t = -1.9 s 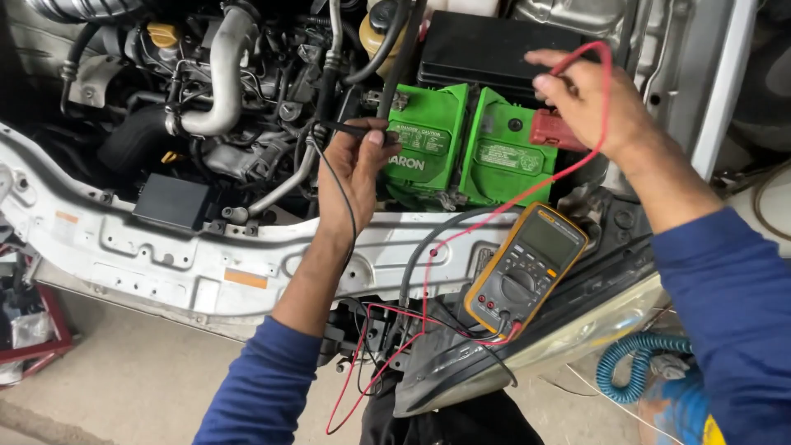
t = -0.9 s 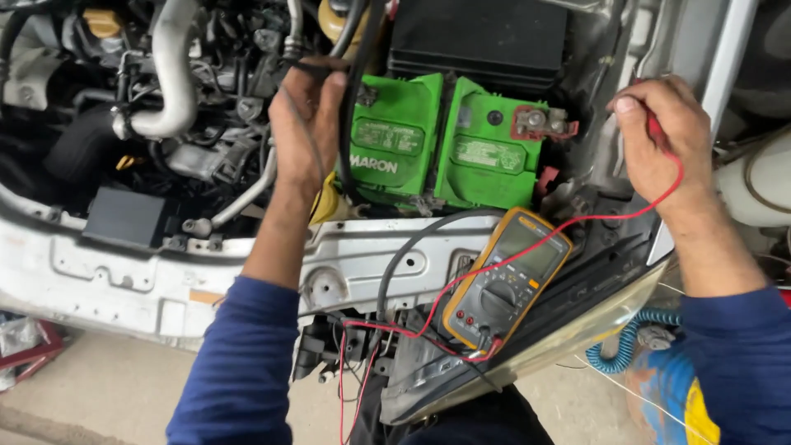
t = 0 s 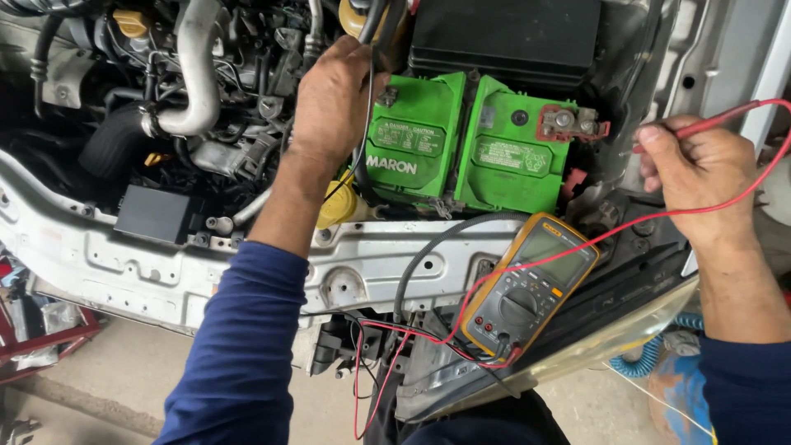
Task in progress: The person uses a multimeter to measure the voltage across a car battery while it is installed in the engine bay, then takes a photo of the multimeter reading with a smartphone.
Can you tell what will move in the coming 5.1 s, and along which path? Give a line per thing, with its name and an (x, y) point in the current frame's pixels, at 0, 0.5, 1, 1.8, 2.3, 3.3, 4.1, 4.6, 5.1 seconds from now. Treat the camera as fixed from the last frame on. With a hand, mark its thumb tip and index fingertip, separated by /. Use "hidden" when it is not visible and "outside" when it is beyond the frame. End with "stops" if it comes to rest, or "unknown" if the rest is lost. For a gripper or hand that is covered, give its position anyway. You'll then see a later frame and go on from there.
red multimeter test probe: (692, 130) (681, 233) (528, 308) (741, 142) (628, 99) (609, 83) stops
right hand: (649, 128)/(640, 140) (655, 230)/(639, 221) (507, 305)/(541, 310) (730, 136)/(718, 128) (609, 98)/(600, 97) (574, 98)/(588, 103) (578, 96)/(589, 97) stops

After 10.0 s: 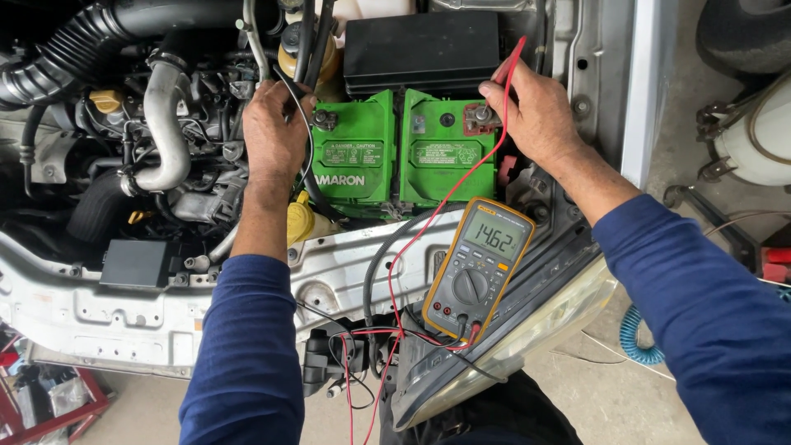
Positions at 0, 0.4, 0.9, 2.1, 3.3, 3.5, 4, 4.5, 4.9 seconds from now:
red multimeter test probe: (504, 68) (508, 67) (510, 69) (508, 70) (505, 75) (480, 81) (467, 58) (449, 77) (445, 73)
right hand: (481, 87)/(494, 87) (484, 85)/(496, 83) (487, 89)/(500, 87) (486, 88)/(499, 88) (487, 93)/(482, 92) (473, 104)/(478, 98) (461, 89)/(485, 92) (449, 104)/(473, 101) (449, 102)/(471, 99)

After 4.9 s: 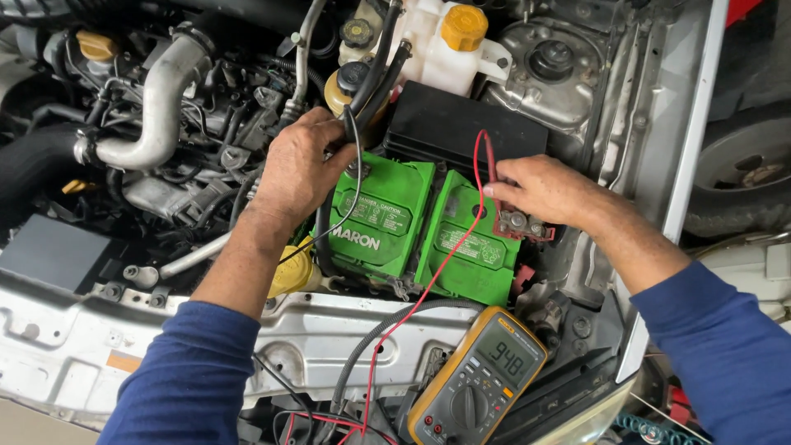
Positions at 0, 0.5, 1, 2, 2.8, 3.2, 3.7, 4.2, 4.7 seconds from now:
red multimeter test probe: (491, 167) (465, 181) (471, 171) (459, 209) (562, 167) (597, 206) (590, 185) (578, 218) (558, 190)
right hand: (488, 196)/(506, 199) (477, 203)/(485, 202) (477, 191)/(490, 195) (476, 203)/(480, 201) (541, 196)/(543, 197) (573, 217)/(566, 215) (560, 196)/(559, 196) (560, 231)/(554, 222) (539, 204)/(533, 201)

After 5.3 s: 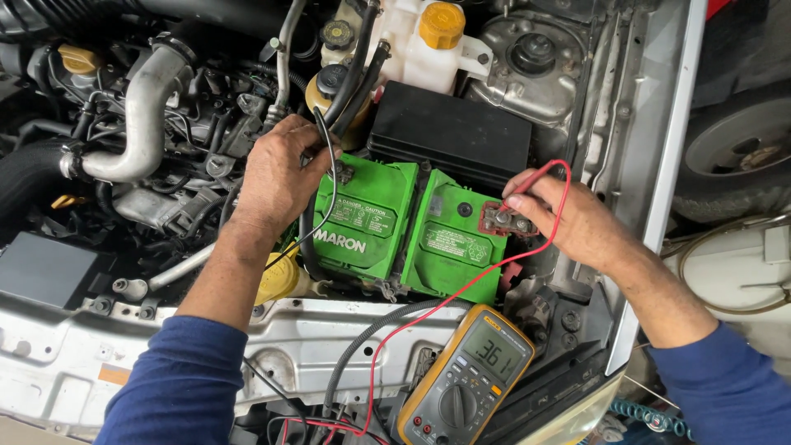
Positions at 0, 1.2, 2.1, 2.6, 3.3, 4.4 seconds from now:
red multimeter test probe: (524, 185) (477, 180) (457, 212) (450, 229) stops
black multimeter test probe: (321, 138) (344, 126) (344, 130) (328, 133) (257, 145) (269, 124)
left hand: (341, 149)/(332, 148) (343, 154)/(332, 146) (342, 153)/(339, 146) (335, 153)/(325, 146) (261, 142)/(254, 151) (274, 131)/(274, 131)
right hand: (513, 200)/(505, 197) (471, 196)/(499, 198) (458, 211)/(468, 192) (472, 201)/(457, 186) (586, 246)/(578, 233) (550, 273)/(554, 271)

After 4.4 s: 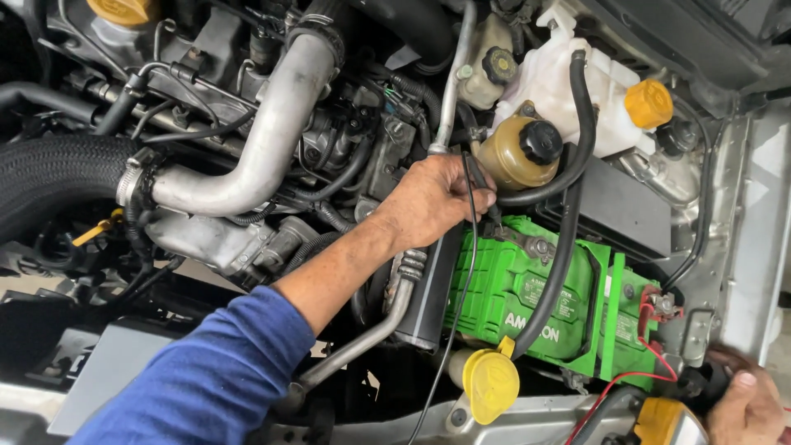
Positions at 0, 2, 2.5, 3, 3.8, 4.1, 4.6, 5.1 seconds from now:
red multimeter test probe: (644, 316) (644, 316) (644, 316) (644, 316) (644, 316) (629, 306) (624, 287) (624, 288)
black multimeter test probe: (480, 185) (508, 206) (511, 214) stops
left hand: (489, 198)/(490, 197) (501, 223)/(500, 208) (493, 231)/(505, 162) unknown

